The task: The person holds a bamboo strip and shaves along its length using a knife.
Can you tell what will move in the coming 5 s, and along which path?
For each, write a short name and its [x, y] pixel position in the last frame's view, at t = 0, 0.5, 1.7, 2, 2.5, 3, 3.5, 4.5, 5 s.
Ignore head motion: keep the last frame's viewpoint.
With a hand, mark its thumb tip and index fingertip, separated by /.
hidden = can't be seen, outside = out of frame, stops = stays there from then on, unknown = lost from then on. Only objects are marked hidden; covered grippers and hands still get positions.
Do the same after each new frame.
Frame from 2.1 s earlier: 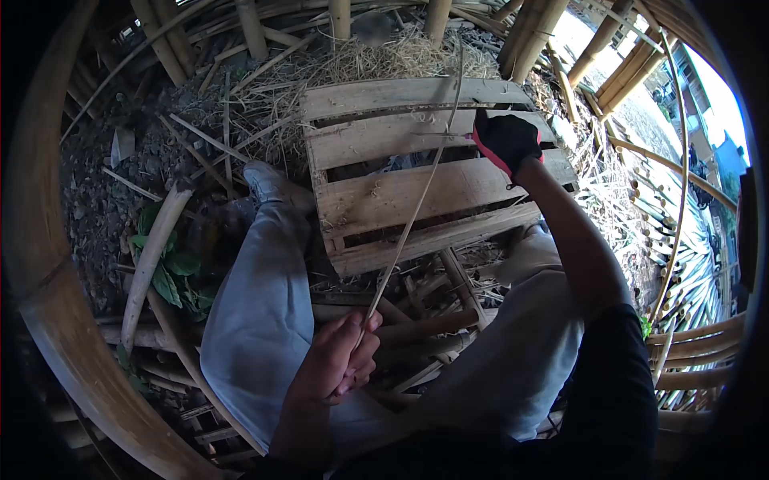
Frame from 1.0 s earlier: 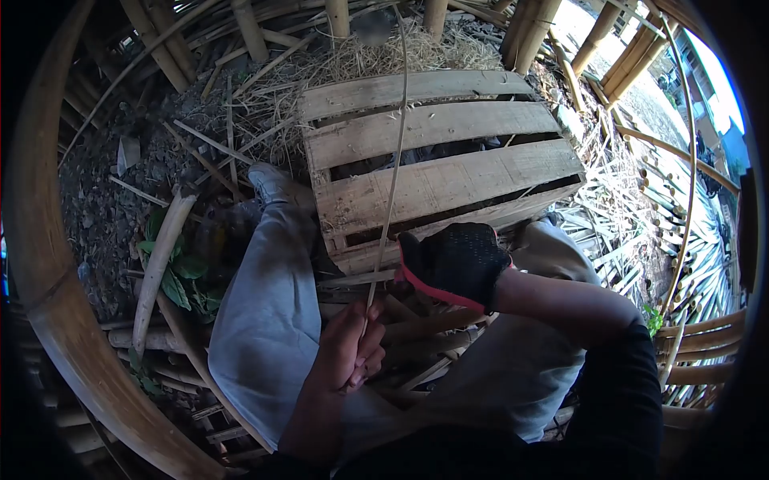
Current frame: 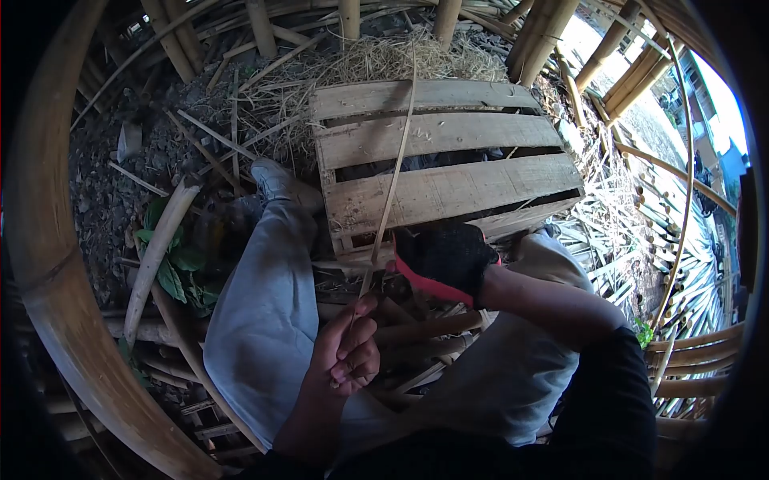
long thin bamboo strip: [395, 178] [396, 184] [406, 193] [405, 189] [416, 191] [420, 185] [422, 186] [354, 176] [348, 177]
knife with pink handle: [390, 265] [407, 227] [455, 145] [414, 217] [464, 142] [456, 144] [461, 144] hidden hidden
left hand: [352, 303]/[361, 310] [355, 302]/[368, 314] [360, 310]/[372, 321] [359, 308]/[370, 323] [362, 313]/[370, 329] [365, 310]/[373, 327] [367, 312]/[374, 327] [326, 293]/[345, 309] [318, 293]/[336, 305]
right hand: [399, 237]/[410, 240] [413, 216]/[424, 219] [453, 136]/[471, 154] [430, 171]/[447, 176] [468, 128]/[487, 156] [458, 144]/[464, 177] [455, 154]/[469, 155] [421, 149]/[435, 129] [413, 139]/[427, 140]

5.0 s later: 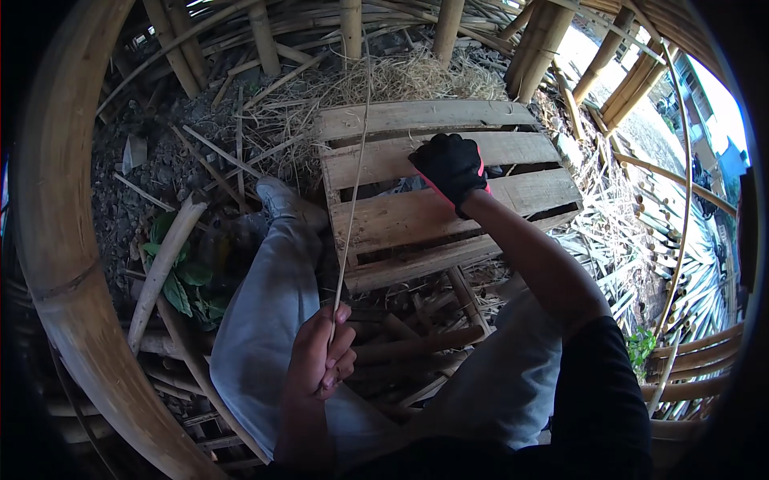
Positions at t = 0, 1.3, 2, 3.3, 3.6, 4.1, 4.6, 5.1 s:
long thin bamboo strip: [354, 198] [395, 189] [427, 189] [400, 182] [399, 186] [397, 197] [396, 194] [394, 200]
knife with pink handle: hidden [464, 168] [464, 168] [464, 168] [467, 167] [430, 187] [383, 292] [387, 259]
left hand: [326, 308]/[343, 320] [357, 310]/[374, 329] [377, 318]/[389, 337] [341, 314]/[355, 334] [348, 313]/[362, 331] [356, 309]/[370, 321] [356, 309]/[366, 326] [355, 313]/[360, 333]
right hand: [415, 159]/[428, 160] [483, 118]/[475, 105] [438, 159]/[442, 142] [501, 123]/[502, 117] [462, 165]/[475, 171] [430, 203]/[433, 206] [409, 308]/[392, 291] [403, 268]/[405, 259]

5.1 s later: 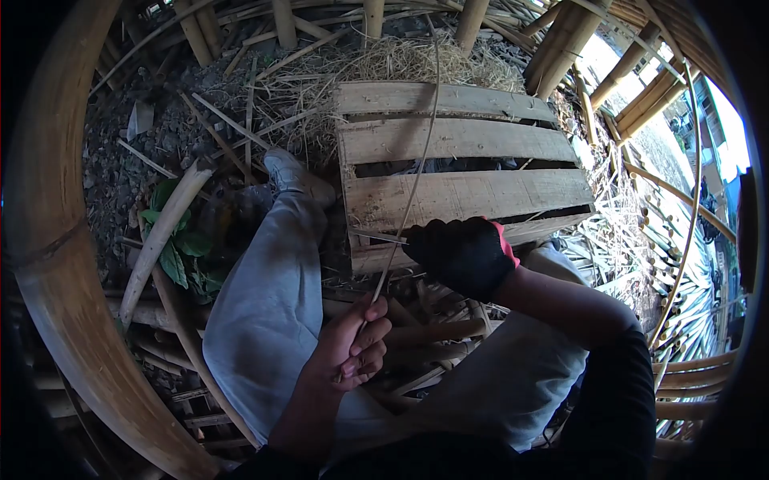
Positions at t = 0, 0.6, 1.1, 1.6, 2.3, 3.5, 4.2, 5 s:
long thin bamboo strip: [417, 180] [422, 182] [417, 180] [420, 183] [420, 189] [426, 191] [431, 191] [427, 183]
knife with pink handle: [406, 241] [410, 250] [403, 246] [431, 193] [460, 158] [453, 164] [459, 154] [487, 116]
left hand: [365, 296]/[370, 317] [369, 299]/[381, 325] [361, 301]/[370, 322] [359, 299]/[367, 326] [353, 308]/[354, 327] [355, 307]/[360, 329] [354, 308]/[358, 329] [363, 299]/[371, 325]
right hand: [420, 252]/[423, 243] [430, 253]/[422, 245] [421, 248]/[420, 238] [443, 212]/[444, 205] [469, 164]/[473, 161] [460, 175]/[463, 171] [472, 160]/[476, 156] [489, 126]/[492, 128]

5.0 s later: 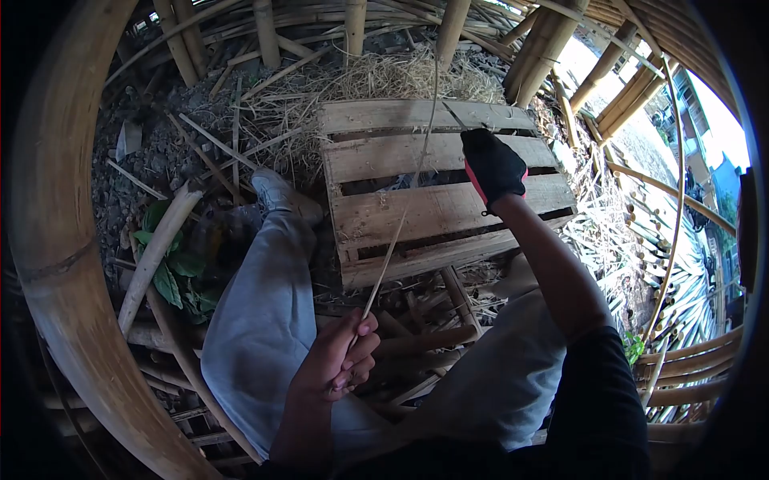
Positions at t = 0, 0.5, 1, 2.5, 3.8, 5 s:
long thin bamboo strip: [410, 198] [417, 193] [437, 190] [360, 191] [337, 192] [325, 199]
knife with pink handle: [465, 130] [467, 171] [466, 167] [466, 167] [466, 167] [425, 223]
left hand: [355, 310]/[364, 335] [364, 312]/[375, 339] [377, 314]/[384, 345] [323, 295]/[339, 324] [310, 293]/[326, 319] [304, 291]/[318, 316]
right hand: [468, 139]/[471, 140] [447, 134]/[464, 126] [458, 137]/[459, 142] [486, 219]/[453, 202] [430, 180]/[404, 165] [435, 229]/[423, 214]

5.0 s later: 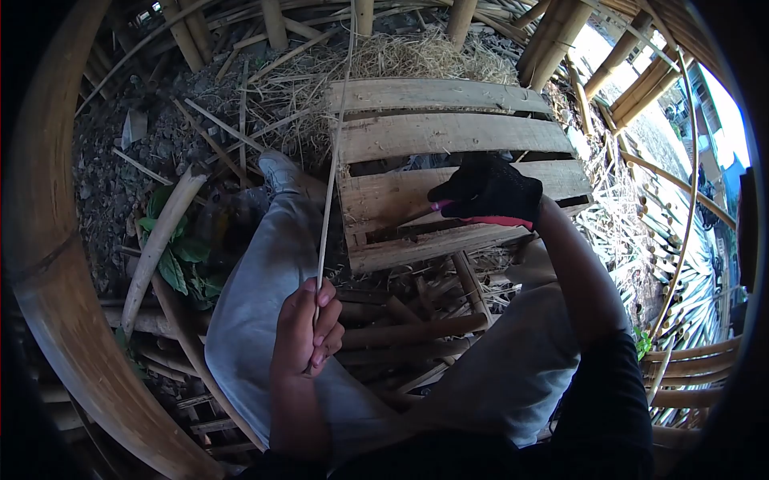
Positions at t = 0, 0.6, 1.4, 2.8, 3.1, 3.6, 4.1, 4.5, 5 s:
long thin bamboo strip: [330, 180] [331, 179] [332, 176] [394, 179] [402, 181] [398, 182] [401, 184] [400, 180] [403, 176]
knife with pink handle: [437, 206] [427, 198] [412, 187] [399, 244] [396, 249] [397, 234] [395, 244] [405, 216] [399, 247]
left hand: [308, 278]/[323, 304] [304, 277]/[320, 303] [306, 278]/[322, 301] [353, 299]/[374, 302] [359, 296]/[374, 311] [354, 298]/[368, 319] stops
right hand: [448, 214]/[436, 197] [433, 198]/[420, 185] [425, 191]/[415, 176] [407, 262]/[402, 247] [406, 269]/[399, 252] [404, 251]/[416, 238] [403, 257]/[412, 239] [409, 230]/[423, 216] [410, 232]/[425, 219]

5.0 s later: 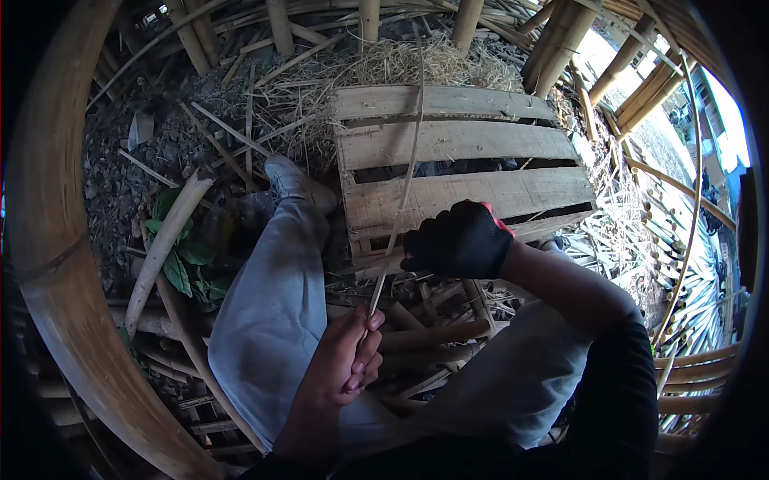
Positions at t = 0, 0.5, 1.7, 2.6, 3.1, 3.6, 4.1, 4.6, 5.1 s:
long thin bamboo strip: [407, 184] [405, 187] [405, 188] [405, 185] [404, 188] [416, 184] [419, 185] [416, 194] [425, 196]
knife with pink handle: [402, 253] [441, 172] [398, 275] [412, 221] [437, 169] [455, 151] [435, 187] [447, 170] [444, 183]
left hand: [360, 305]/[375, 327] [355, 306]/[369, 332] [361, 313]/[369, 328] [356, 309]/[363, 328] [356, 320]/[360, 337] [365, 314]/[371, 334] [373, 302]/[398, 308] [359, 314]/[365, 324] [363, 327]/[364, 335]
right hand: [414, 239]/[429, 226] [436, 192]/[453, 183] [409, 261]/[421, 248] [418, 222]/[433, 208] [434, 185]/[449, 178] [455, 157]/[469, 155] [438, 193]/[452, 183] [448, 186]/[458, 178] [450, 188]/[461, 178]

